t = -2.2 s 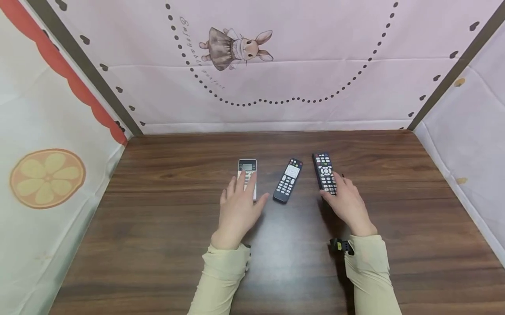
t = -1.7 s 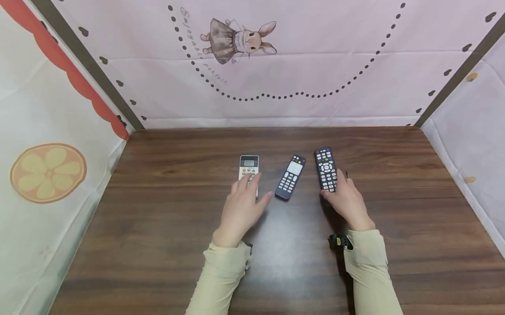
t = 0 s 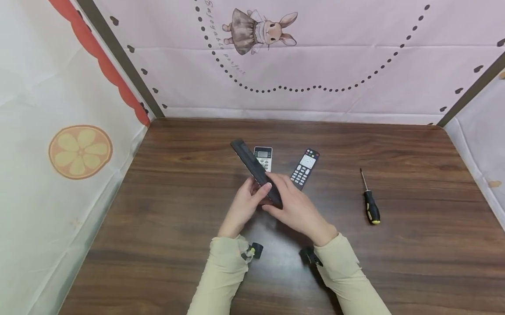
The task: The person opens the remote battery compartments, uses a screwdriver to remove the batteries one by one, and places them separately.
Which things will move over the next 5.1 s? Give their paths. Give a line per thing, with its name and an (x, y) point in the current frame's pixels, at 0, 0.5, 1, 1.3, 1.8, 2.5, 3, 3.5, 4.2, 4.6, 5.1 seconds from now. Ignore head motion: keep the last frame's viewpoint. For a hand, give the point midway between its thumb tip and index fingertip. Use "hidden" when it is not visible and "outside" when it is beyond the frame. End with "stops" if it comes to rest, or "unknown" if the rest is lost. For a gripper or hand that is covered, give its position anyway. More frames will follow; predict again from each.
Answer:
long black remote: (257, 173) (264, 170) (270, 172) (273, 174) (281, 179) (280, 179) stops
black battery cover: hidden hidden hidden hidden hidden hidden hidden (276, 193) (311, 191) (317, 191) (317, 190)
left hand: (259, 179) (253, 177) (256, 180) (259, 183) (265, 188) stops
right hand: (254, 189) (257, 188) (259, 191) (263, 192) (272, 195) (268, 196) (267, 195) (273, 191) (304, 182) (309, 185) (309, 185)

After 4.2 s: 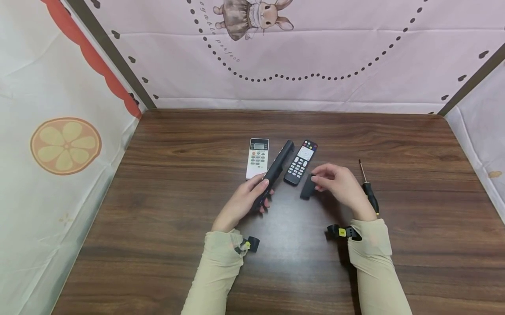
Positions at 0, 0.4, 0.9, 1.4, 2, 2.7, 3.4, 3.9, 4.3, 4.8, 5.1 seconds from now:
black and yellow screwdriver: (368, 190) (368, 190) (368, 190) (368, 190) (368, 190) (368, 190) (366, 176) (335, 180) (308, 192) (303, 192) (299, 189)
right hand: (301, 176) (307, 178) (307, 178) (310, 174) (347, 170) (352, 186) (352, 173) (320, 181) (292, 192) (285, 191) (280, 189)

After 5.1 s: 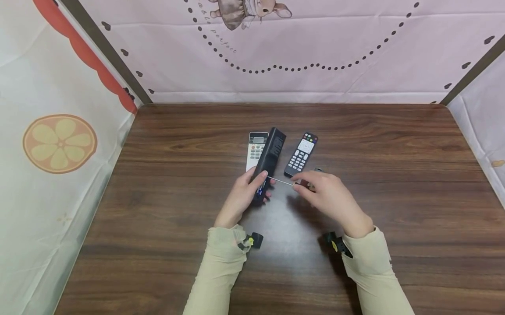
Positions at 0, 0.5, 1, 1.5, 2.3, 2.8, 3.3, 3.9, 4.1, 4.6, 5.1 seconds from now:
long black remote: (268, 165) (269, 167) (274, 170) (277, 171) (274, 169) (274, 168) (268, 164) (254, 156) (254, 156) (254, 156) (240, 154)
black and yellow screwdriver: (300, 185) (296, 185) (304, 188) (308, 189) (308, 190) (308, 189) (307, 183) (298, 191) (296, 192) (293, 191) (282, 194)
blue battery: hidden hidden hidden hidden hidden hidden (263, 180) (256, 173) (255, 173) (256, 171) (245, 167)
blue battery: hidden hidden hidden hidden hidden hidden (260, 179) (252, 172) (252, 172) (254, 171) (242, 167)
left hand: (258, 171) (258, 174) (263, 179) (265, 182) (264, 182) (265, 182) (261, 176) (251, 167) (251, 167) (251, 168) (239, 162)
right hand: (280, 184) (279, 186) (286, 188) (291, 189) (292, 190) (292, 189) (290, 181) (281, 190) (280, 191) (277, 191) (266, 193)

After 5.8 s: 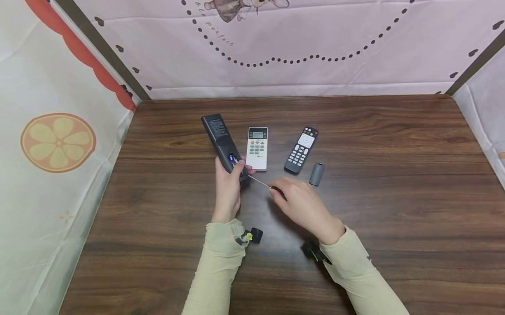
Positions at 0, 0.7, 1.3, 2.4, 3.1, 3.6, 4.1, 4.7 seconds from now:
long black remote: (226, 150) (224, 150) (224, 150) (256, 150) (332, 149) (341, 154) stops
black and yellow screwdriver: (276, 190) (275, 189) (276, 188) (324, 162) (364, 151) (369, 150) (367, 150) (372, 151)
blue battery: (234, 161) (233, 161) (232, 161) (265, 166) hidden hidden hidden (369, 209)
blue battery: (232, 162) (231, 162) (229, 162) (261, 166) hidden hidden hidden hidden
left hand: (228, 155) (226, 155) (225, 155) (253, 157) (314, 158) (327, 163) stops
right hand: (259, 187) (258, 187) (259, 186) (305, 157) (343, 146) (348, 145) (348, 145) (353, 145)

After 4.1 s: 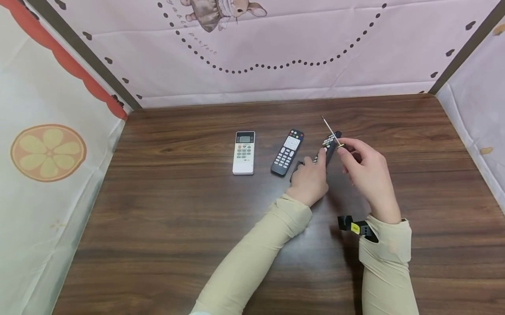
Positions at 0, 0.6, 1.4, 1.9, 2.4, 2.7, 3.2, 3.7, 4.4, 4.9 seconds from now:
long black remote: (324, 155) (325, 155) (308, 149) (333, 194) (341, 201) (332, 191) (349, 201) (352, 199) (345, 185) (337, 182)
black and yellow screwdriver: (344, 150) (350, 151) (352, 152) (352, 152) (354, 152) (354, 152) (360, 151) (365, 152) (375, 170) (364, 178)
left hand: (312, 164) (313, 165) (296, 157) (318, 196) (322, 206) (315, 197) (331, 204) (335, 201) (331, 189) (326, 184)
right hand: (326, 145) (332, 146) (333, 147) (335, 145) (337, 146) (337, 146) (344, 146) (349, 146) (361, 159) (352, 169)

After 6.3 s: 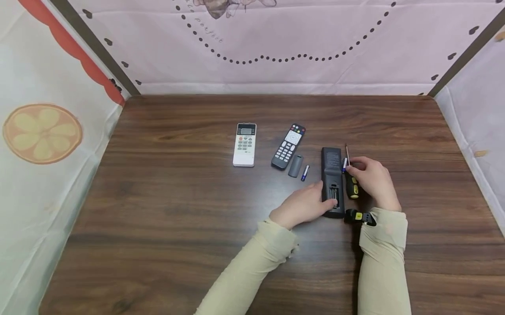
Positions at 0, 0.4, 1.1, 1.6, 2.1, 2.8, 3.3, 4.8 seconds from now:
small black remote with white buttons: (288, 146) (288, 146) (288, 146) (287, 149) (279, 158) (269, 143) (257, 135) (274, 147)
left hand: (320, 193) (317, 198) (277, 154) (281, 159) (270, 164) (259, 143) (244, 133) (264, 142)
right hand: (338, 163) (338, 162) (329, 150) (299, 143) (281, 145) (264, 140) (252, 146) (269, 154)

